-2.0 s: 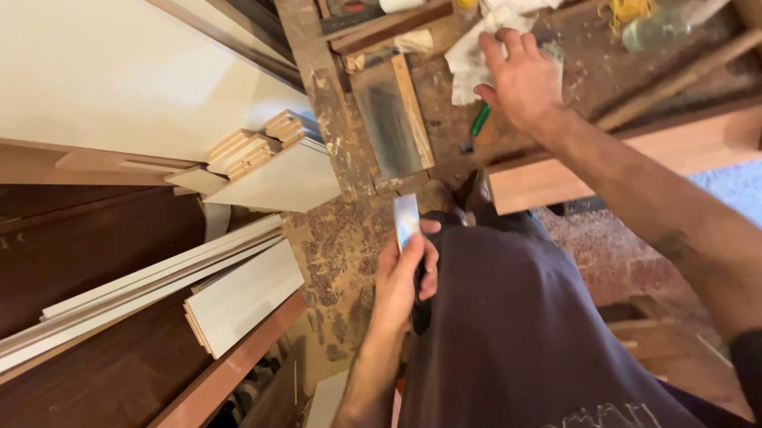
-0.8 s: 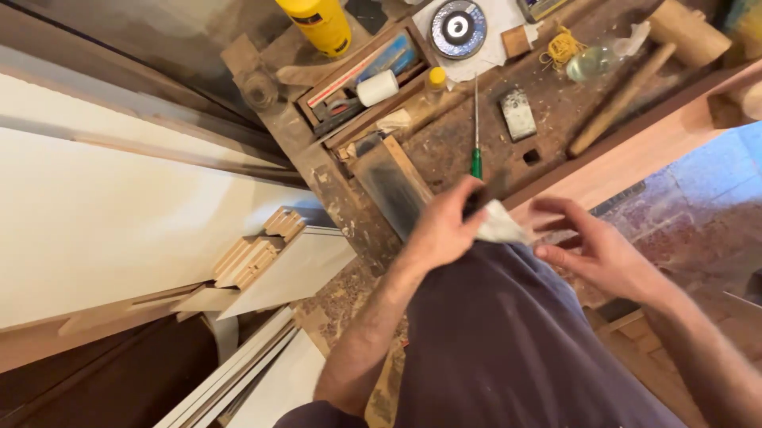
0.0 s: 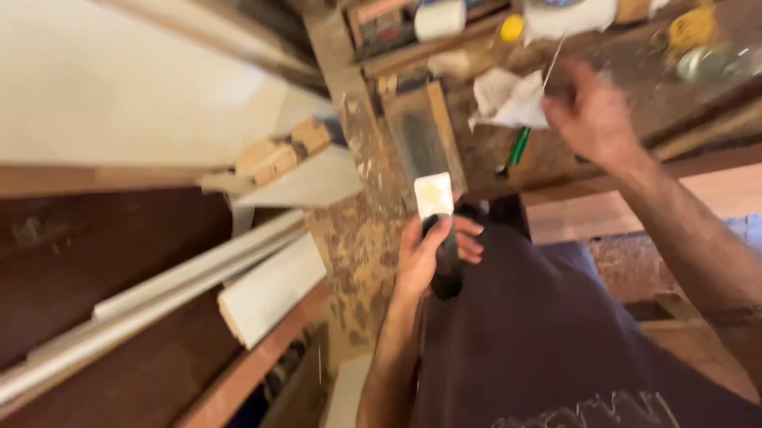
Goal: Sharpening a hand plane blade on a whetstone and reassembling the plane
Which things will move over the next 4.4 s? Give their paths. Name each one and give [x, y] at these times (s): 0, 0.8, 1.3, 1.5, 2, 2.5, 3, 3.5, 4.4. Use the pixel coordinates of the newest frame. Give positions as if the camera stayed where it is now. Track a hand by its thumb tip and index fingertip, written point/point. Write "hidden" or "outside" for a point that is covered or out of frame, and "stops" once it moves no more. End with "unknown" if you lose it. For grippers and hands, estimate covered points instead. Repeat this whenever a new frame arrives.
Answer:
long slotted steel plane blade: [439, 234] [502, 238] [374, 151] [373, 135] [363, 105] [370, 104] [375, 103] [363, 118] [363, 118]
short steel chipbreaker: [594, 101] [594, 101] [593, 96] [600, 110] [544, 171] [483, 168] [443, 172] [402, 156] hidden
left hand: [448, 218]/[459, 197] [514, 271]/[519, 226] [390, 160]/[362, 155] [383, 143]/[356, 142] [371, 125]/[347, 95] [371, 120]/[353, 90] [381, 122]/[356, 92] [393, 165]/[387, 137] [398, 186]/[406, 167]
right hand: [546, 100]/[554, 70] [519, 222]/[512, 165] [580, 104]/[628, 76] [602, 95]/[633, 78] [551, 165]/[561, 160] [480, 173]/[490, 164] [440, 175]/[445, 170] [413, 174]/[390, 161] [399, 186]/[399, 178]

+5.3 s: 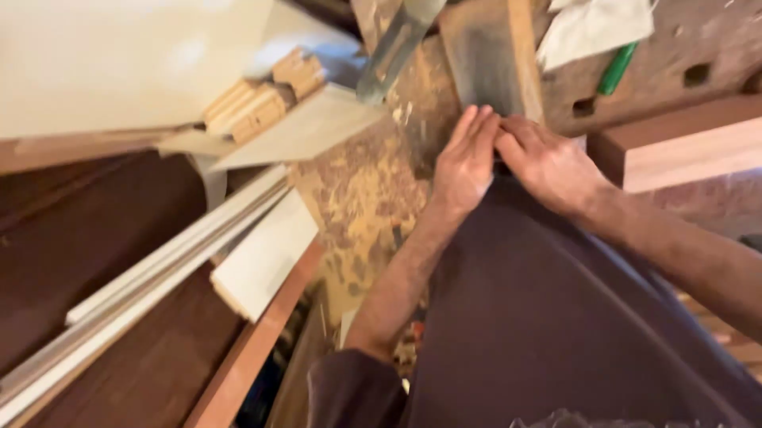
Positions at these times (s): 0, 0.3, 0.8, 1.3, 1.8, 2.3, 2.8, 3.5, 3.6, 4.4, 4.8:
short steel chipbreaker: hidden [491, 61] [541, 114] [469, 143] [479, 86] [484, 104] [478, 72] [517, 154] [533, 168] [405, 271] [386, 297]
left hand: [484, 135]/[495, 113] [471, 76]/[481, 46] [481, 142]/[473, 113] [459, 144]/[466, 108] [488, 106]/[478, 68] [499, 116]/[495, 79] [484, 95]/[491, 56] [524, 177]/[515, 132] [542, 195]/[528, 144] [411, 292]/[384, 253] [379, 323]/[359, 284]
right hand: [508, 142]/[501, 130] [491, 73]/[481, 51] [533, 135]/[538, 118] [497, 215]/[488, 178] [518, 132]/[501, 77] [518, 136]/[506, 83] [512, 125]/[498, 63] [558, 170]/[567, 138] [559, 183]/[567, 158] [442, 238]/[438, 253] [389, 278]/[392, 266]

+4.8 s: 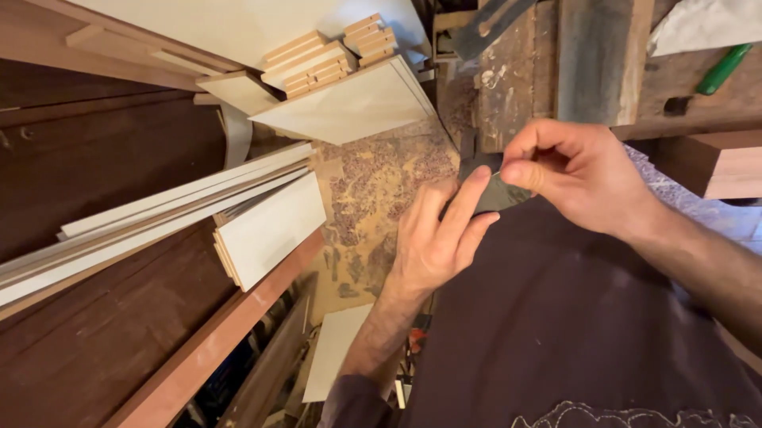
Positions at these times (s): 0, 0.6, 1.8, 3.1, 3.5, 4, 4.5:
short steel chipbreaker: [500, 193] [509, 182] [716, 107] outside outside outside outside
left hand: [492, 215]/[480, 170] [510, 205]/[493, 158] [727, 124]/[685, 129] outside outside outside outside
right hand: [506, 174]/[506, 168] [538, 161]/[526, 177] [673, 154]/[651, 138] outside outside outside outside

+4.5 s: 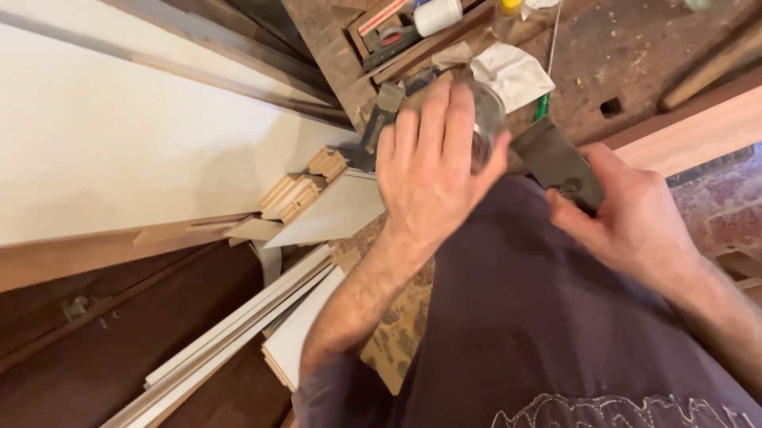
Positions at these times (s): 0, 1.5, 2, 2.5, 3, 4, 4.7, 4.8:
long slotted steel plane blade: [379, 124] [379, 124] [379, 124] [379, 124] [379, 124] [379, 131] [427, 150] [460, 147]
short steel chipbreaker: [557, 164] [591, 175] [622, 232] [620, 224] [586, 233] [455, 155] stops
small shiny metal can: [473, 121] [521, 151] [562, 191] [549, 184] [442, 201] [354, 195] [395, 240] [414, 245]
left hand: [505, 132]/[465, 97] [559, 173]/[506, 113] [604, 207]/[569, 138] [584, 197]/[554, 126] [469, 211]/[448, 167] [354, 173]/[355, 167] [388, 215]/[385, 196] [409, 216]/[412, 199]
right hand: [551, 202]/[567, 179] [602, 190]/[616, 206] [627, 200]/[582, 214] [627, 209]/[602, 253] [564, 226]/[582, 256] [479, 187]/[490, 182] [403, 215]/[398, 184] [409, 195]/[399, 175]

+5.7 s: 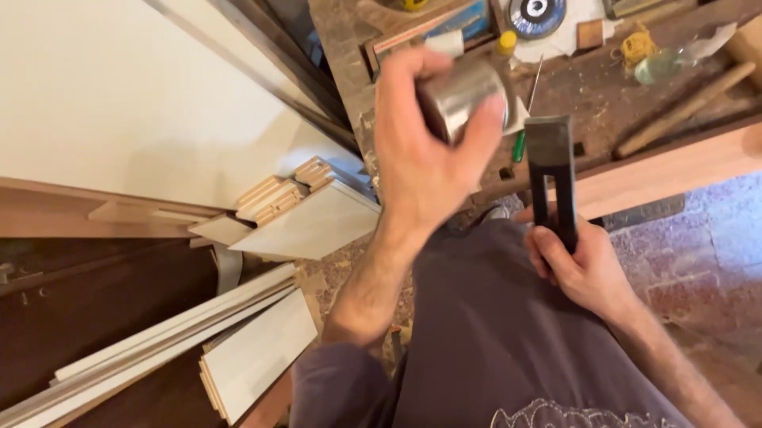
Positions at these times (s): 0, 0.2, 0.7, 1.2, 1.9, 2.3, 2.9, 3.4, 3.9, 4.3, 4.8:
long slotted steel plane blade: [552, 184] [566, 211] [576, 209] [578, 207] [539, 187] [550, 213] [583, 203] [606, 215] [597, 222] [623, 178] [585, 159]
small shiny metal can: [464, 99] [538, 175] [540, 153] [514, 145] [571, 212] [525, 171] [574, 202] [608, 200] [573, 129] [478, 174] [325, 50]
left hand: [500, 108]/[458, 69] [564, 175]/[532, 132] [565, 168]/[538, 110] [540, 156]/[518, 103] [582, 213]/[596, 153] [562, 177]/[556, 99] [609, 204]/[609, 141] [634, 189]/[656, 147] [620, 121]/[599, 94] [437, 139]/[468, 143] [313, 48]/[319, 27]
right hand: [538, 227]/[521, 222] [543, 229]/[554, 256] [566, 239]/[551, 230] [575, 242]/[557, 233] [566, 237]/[592, 207] [561, 251]/[583, 231] [582, 249]/[612, 228] [614, 260]/[640, 229] [629, 263]/[680, 180] [627, 208]/[626, 184] [576, 163]/[556, 161]

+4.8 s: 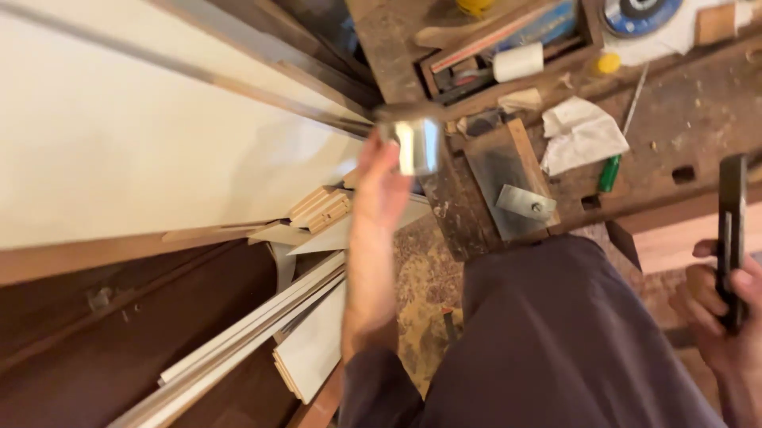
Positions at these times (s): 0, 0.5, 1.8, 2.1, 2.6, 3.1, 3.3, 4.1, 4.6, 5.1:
long slotted steel plane blade: [731, 241] [729, 257] outside outside outside [730, 217] [708, 207] [688, 194] [684, 204] [678, 216]
short steel chipbreaker: [525, 203] [525, 203] [658, 210] [716, 232] [676, 210] [680, 211] [658, 206] [674, 192] [672, 202] [659, 195]
small shiny metal can: [411, 141] [389, 38] [397, 45] stops
left hand: [400, 149]/[401, 111] [412, 54]/[373, 14] [705, 267]/[696, 260] outside [728, 261]/[723, 228] [686, 230]/[703, 230] [663, 228]/[670, 225] [668, 221]/[724, 197] [667, 237]/[730, 222] [649, 240]/[706, 219]
right hand: [734, 276]/[698, 257] [754, 291]/[672, 247] outside outside outside [700, 266]/outside [669, 256]/[754, 222] [712, 276]/[718, 267] [661, 265]/[692, 270] [711, 286]/[733, 281]

